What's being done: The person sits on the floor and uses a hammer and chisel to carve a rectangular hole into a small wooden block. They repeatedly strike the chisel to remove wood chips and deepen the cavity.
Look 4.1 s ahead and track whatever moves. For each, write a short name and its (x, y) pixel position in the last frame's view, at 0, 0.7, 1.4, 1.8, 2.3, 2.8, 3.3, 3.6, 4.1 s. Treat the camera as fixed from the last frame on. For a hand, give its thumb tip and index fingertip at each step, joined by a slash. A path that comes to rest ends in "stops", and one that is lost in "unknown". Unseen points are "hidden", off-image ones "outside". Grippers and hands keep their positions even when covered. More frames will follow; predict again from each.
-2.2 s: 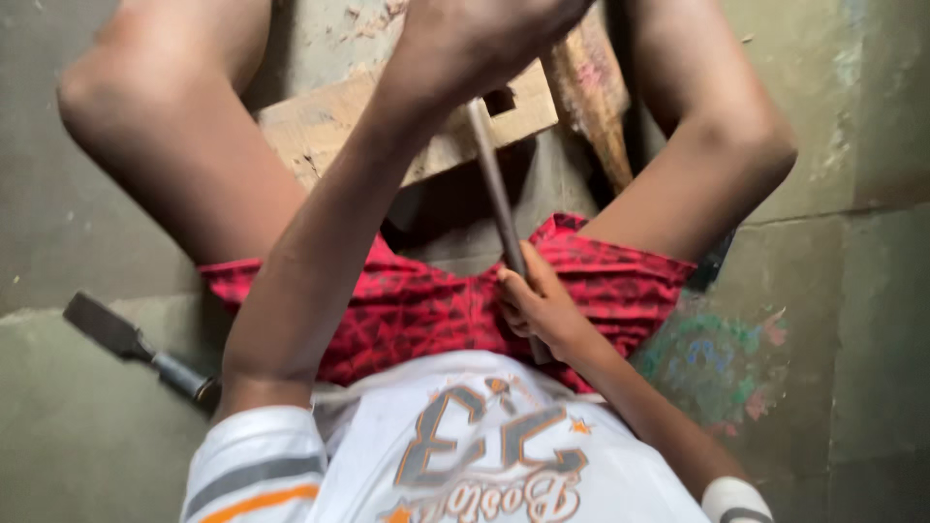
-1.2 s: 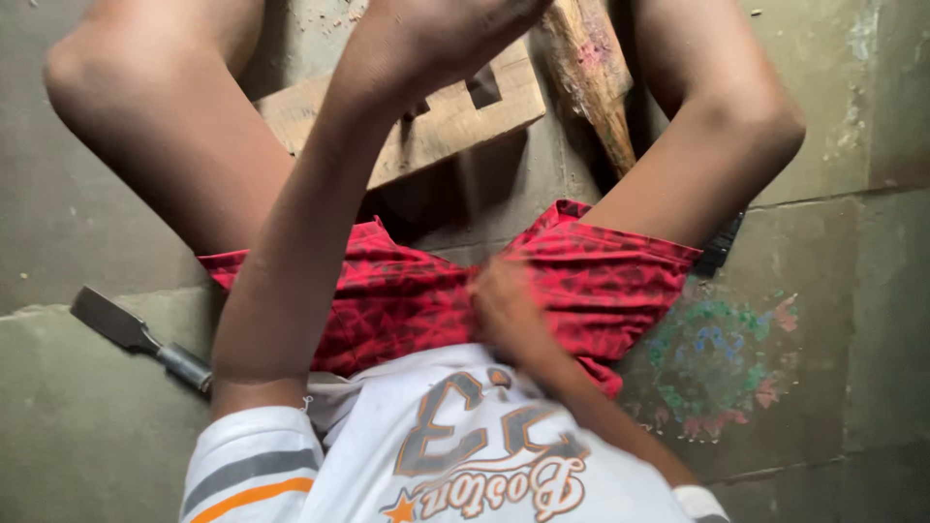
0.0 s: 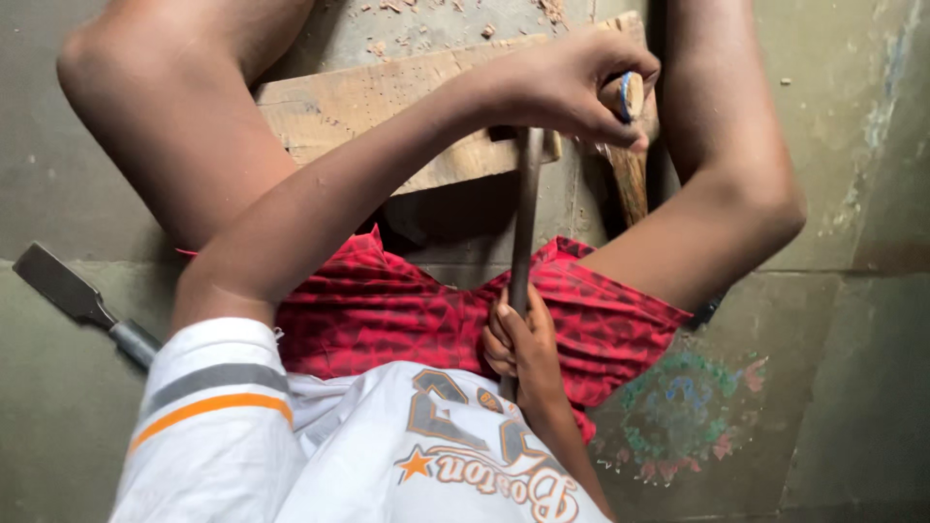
claw hammer: (523, 240) (624, 237) (578, 227) (585, 223) (610, 220) (560, 191) (562, 176) (568, 198) (737, 149)
narrow chisel with wooden handle: (610, 99) (527, 81) (423, 60) (420, 60) (469, 65) (458, 48) (496, 5) (497, 14) (520, 33)
left hand: (626, 138)/(617, 108) (427, 27)/(420, 29) (488, 42)/(461, 44) (489, 42)/(453, 24) (544, 86)/(493, 50) (520, 28)/(495, 22) (552, 2)/(522, 14) (552, 19)/outside (561, 40)/(555, 2)
right hand: (497, 301)/(504, 302) (575, 290)/(586, 292) (550, 284)/(561, 281) (558, 279)/(568, 280) (570, 281)/(578, 289) (544, 258)/(542, 253) (541, 257)/(544, 261) (561, 247)/(553, 261) (658, 258)/(643, 257)

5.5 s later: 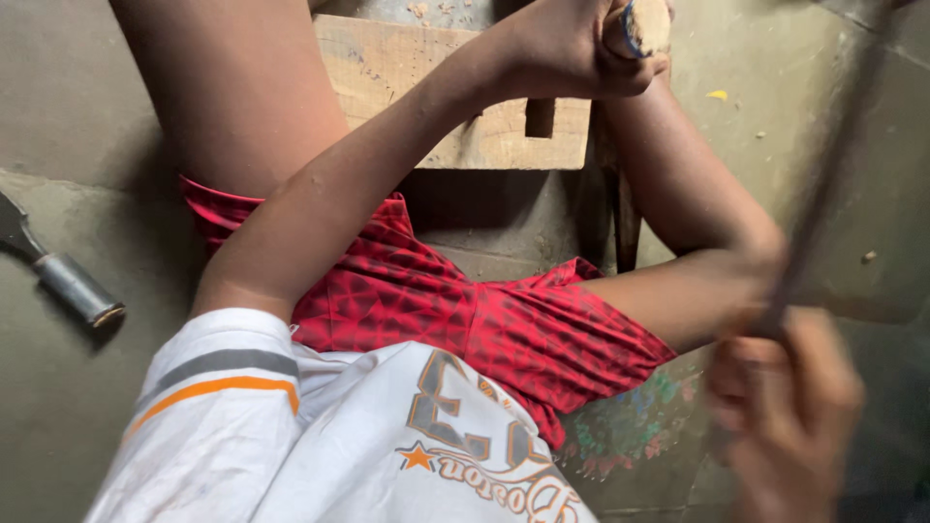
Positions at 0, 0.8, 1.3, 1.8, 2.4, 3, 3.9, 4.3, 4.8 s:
claw hammer: (821, 196) (884, 398) (723, 235) (656, 215) (597, 224) (582, 232) (594, 234) (857, 158) (718, 113)
narrow chisel with wooden handle: (618, 39) (586, 67) hidden hidden (461, 78) (471, 58) (440, 52) (482, 67) (482, 62)
left hand: (650, 71)/(630, 44) (652, 82)/(652, 40) (705, 68)/(696, 39) (669, 64)/(654, 51) outside outside/(448, 1) (495, 33)/(477, 27) (550, 58)/(520, 44) (551, 68)/(512, 62)
right hand: (753, 351)/(741, 353) (881, 391)/(847, 380) (675, 283)/(651, 294) (621, 278)/(615, 287) (566, 262)/(561, 273) (549, 257)/(546, 266) (574, 254)/(573, 272) (757, 276)/(736, 266) (741, 275)/(773, 264)

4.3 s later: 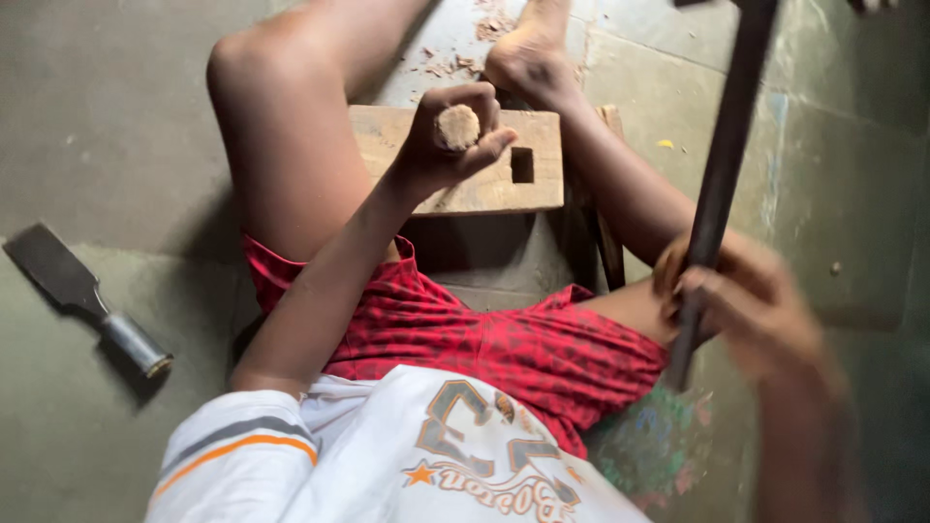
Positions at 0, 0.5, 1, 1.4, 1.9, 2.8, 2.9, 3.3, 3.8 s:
claw hammer: (722, 167) (616, 133) (658, 148) (922, 230) (917, 337) (671, 220) (603, 252) (580, 257) (578, 255)
narrow chisel with wooden handle: (456, 134) (456, 129) (477, 124) (544, 115) (554, 121) (456, 93) (478, 94) (465, 61) (469, 66)
left hand: (506, 125)/(483, 116) (507, 131)/(478, 129) (530, 130)/(503, 124) (582, 137)/(572, 106) (589, 162)/(595, 93) (508, 73)/(485, 67) (530, 63)/(502, 51) (513, 44)/(496, 38) (508, 37)/(491, 42)
right hand: (679, 259)/(665, 259) (653, 235)/(676, 232) (645, 232)/(663, 220) (814, 270)/(791, 269) (771, 289)/(748, 291) (654, 261)/(635, 265) (603, 262)/(587, 273) (582, 265)/(563, 275) (577, 258)/(560, 269)

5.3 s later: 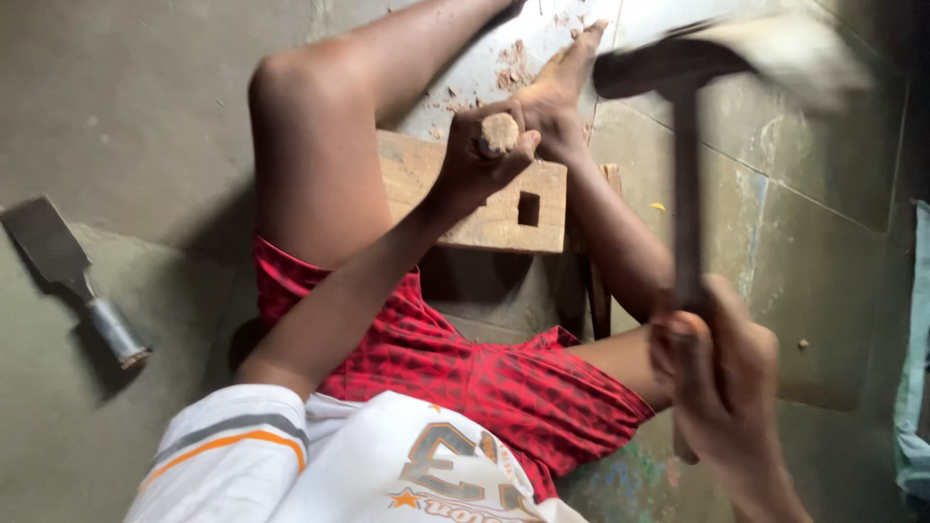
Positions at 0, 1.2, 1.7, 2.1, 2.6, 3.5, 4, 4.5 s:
claw hammer: (687, 232) (626, 276) (637, 280) (794, 307) (789, 377) (557, 315) (527, 309) (530, 304)
narrow chisel with wooden handle: (491, 145) (523, 158) (547, 143) (558, 152) (559, 152) (577, 164) (395, 74) (483, 92)
left hand: (530, 141)/(510, 152) (563, 167)/(551, 152) (577, 155)/(573, 125) (582, 183)/(585, 146) (581, 186)/(583, 148) (583, 180)/(593, 155) (392, 34)/(405, 28) (527, 87)/(517, 77)
right hand: (664, 316)/(650, 296) (643, 324)/(646, 334) (645, 315)/(634, 310) (777, 336)/(727, 337) (690, 342)/(669, 354) (554, 326)/(537, 339) (525, 317)/(510, 333) (529, 313)/(509, 327)

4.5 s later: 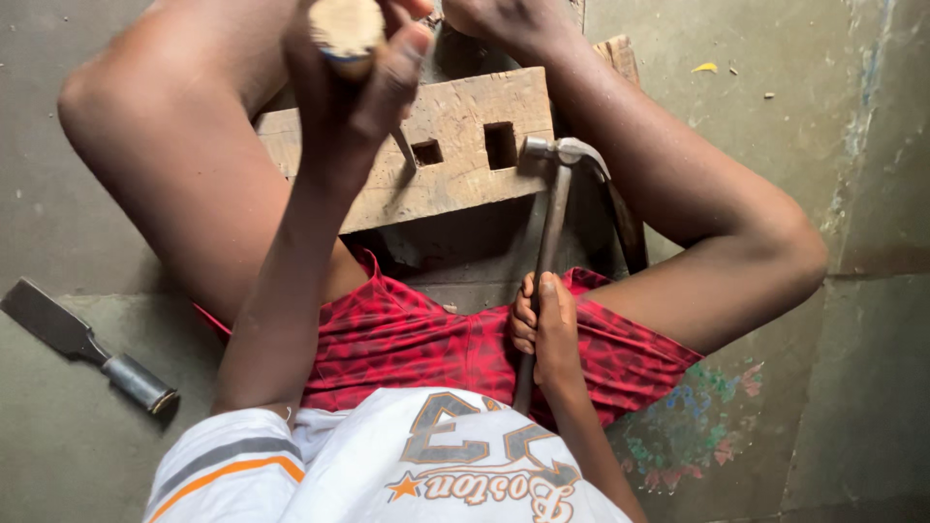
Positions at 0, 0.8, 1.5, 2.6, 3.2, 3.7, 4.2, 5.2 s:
claw hammer: (548, 261) (550, 265) (546, 268) (772, 172) (695, 189) (647, 206) (596, 245) (571, 274)
narrow chisel with wooden handle: (366, 73) (392, 79) (442, 89) (479, 67) (482, 74) (474, 89) hidden hidden
left hand: (420, 41)/(405, 29) (463, 32)/(446, 39) (537, 69)/(488, 41) (544, 72)/(500, 71) (540, 81)/(495, 82) (536, 100)/(507, 74) (501, 96)/(512, 78) (545, 27)/(575, 2)
right hand: (548, 273)/(529, 293) (552, 273)/(534, 292) (549, 274)/(530, 294) (717, 269)/(706, 264) (670, 303)/(659, 294) (628, 263)/(625, 267) (581, 253)/(582, 265) (556, 285)/(558, 298)

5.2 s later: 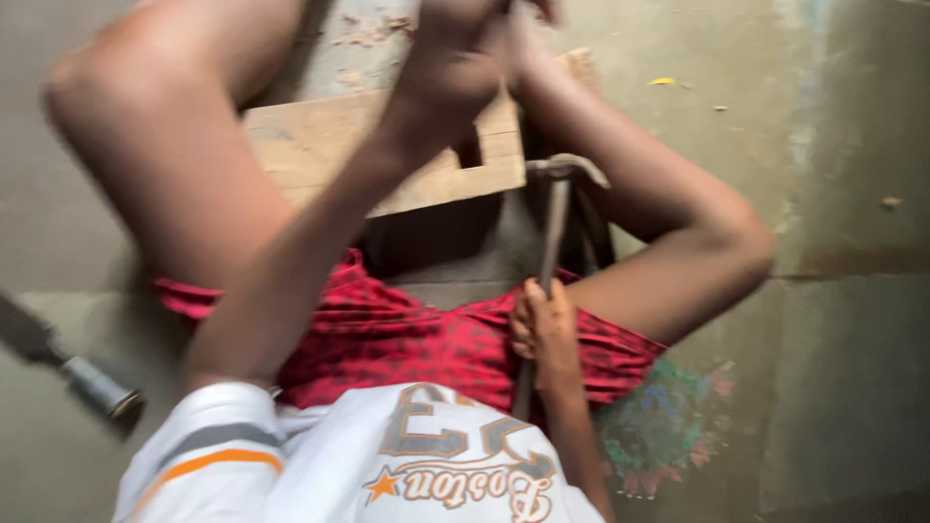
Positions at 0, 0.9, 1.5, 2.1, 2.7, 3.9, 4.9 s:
claw hammer: (548, 272) (548, 279) (541, 260) (545, 273) (519, 255) (528, 255) (535, 249)
narrow chisel with wooden handle: hidden (326, 130) (293, 138) (330, 94) (345, 114) hidden hidden
wooden block with rectangular holes: (381, 154) (389, 144) (386, 130) (382, 142) (382, 142) (386, 152) (391, 143)
left hand: (524, 22)/outside (339, 137)/(334, 94) (197, 83)/(202, 90) outside/(225, 7) (321, 7)/(350, 37) (530, 58)/(518, 32) (582, 99)/(594, 71)
right hand: (534, 283)/(536, 296) (537, 279)/(540, 290) (536, 277)/(540, 293) (530, 275)/(534, 284) (502, 270)/(506, 277) (508, 268)/(514, 277) (512, 251)/(516, 266)

